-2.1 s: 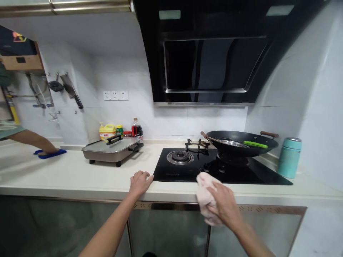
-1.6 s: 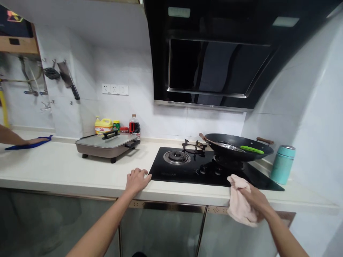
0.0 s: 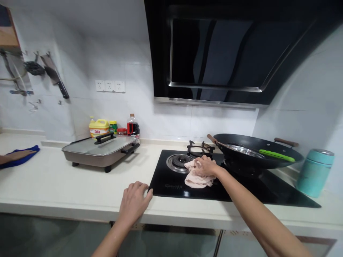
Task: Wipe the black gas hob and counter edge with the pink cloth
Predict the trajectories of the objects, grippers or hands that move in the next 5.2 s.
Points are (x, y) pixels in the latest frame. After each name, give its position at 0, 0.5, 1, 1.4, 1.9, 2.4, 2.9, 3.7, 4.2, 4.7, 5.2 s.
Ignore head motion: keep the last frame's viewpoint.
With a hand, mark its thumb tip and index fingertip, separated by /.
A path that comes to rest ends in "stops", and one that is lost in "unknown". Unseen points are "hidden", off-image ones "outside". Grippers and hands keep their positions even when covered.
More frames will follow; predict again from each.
pink cloth: (198, 175) (205, 172) (212, 169) (222, 167) (245, 180) (256, 186) (285, 189) (309, 206) (193, 193) (267, 200) (294, 218)

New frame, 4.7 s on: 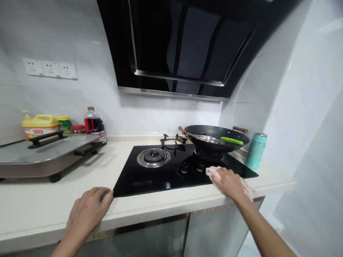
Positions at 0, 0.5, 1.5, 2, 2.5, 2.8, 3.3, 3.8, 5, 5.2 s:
pink cloth: (225, 180) (242, 190) (206, 197) (162, 177) (169, 171) (142, 184) (184, 185) (229, 181) (239, 187) (252, 184)
right hand: (214, 175)/(216, 172) (229, 178)/(232, 177) (191, 181)/(196, 178) (158, 153)/(161, 148) (167, 177)/(167, 163) (134, 194)/(138, 182) (184, 192)/(181, 180) (223, 183)/(227, 179) (247, 197)/(238, 180) (260, 192)/(252, 180)

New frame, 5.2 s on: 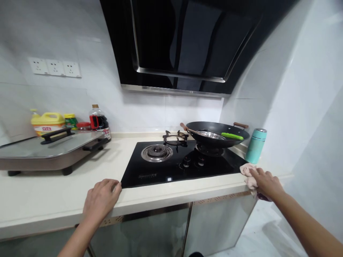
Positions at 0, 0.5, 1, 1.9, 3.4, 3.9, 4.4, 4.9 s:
pink cloth: (251, 177) (201, 187) (219, 168) hidden hidden (205, 175) (171, 179) (155, 176)
left hand: (118, 184)/(118, 186) (118, 184)/(118, 186) (116, 185)/(117, 187) (117, 183)/(117, 186) (118, 185)/(118, 188) (118, 185)/(118, 187) (118, 187)/(120, 188) (87, 188)/(89, 188)
right hand: (258, 184)/(251, 173) (206, 191)/(199, 183) (215, 170)/(213, 164) unknown

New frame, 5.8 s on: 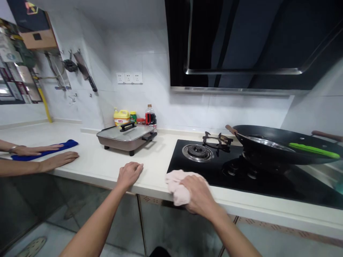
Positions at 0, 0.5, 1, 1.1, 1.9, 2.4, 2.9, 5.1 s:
pink cloth: (181, 186) (228, 195) (282, 205) (294, 208) (178, 188) (184, 190) (203, 205) hidden
left hand: (142, 164)/(142, 168) (143, 165)/(141, 167) (144, 165)/(142, 166) (144, 165)/(142, 166) (175, 200)/(175, 172) (194, 217)/(192, 179) (208, 214)/(208, 195) unknown

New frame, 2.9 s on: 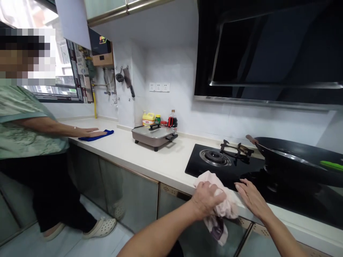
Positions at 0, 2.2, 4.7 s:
pink cloth: (217, 202) hidden (182, 158)

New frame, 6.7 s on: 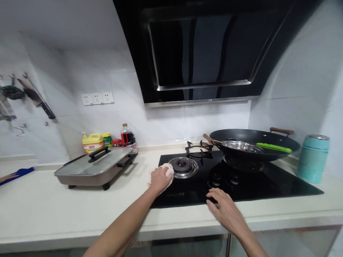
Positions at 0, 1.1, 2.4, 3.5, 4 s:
pink cloth: (166, 173) (198, 192) (206, 207) (185, 209) (203, 222)
left hand: (170, 174)/(168, 170) (208, 196)/(206, 187) (227, 228)/(222, 216) (203, 225)/(199, 213) (206, 230)/(196, 195)
right hand: (209, 201)/(207, 199) (217, 195)/(215, 198) (223, 190)/(219, 192) (218, 192)/(216, 194) (205, 212)/(202, 198)

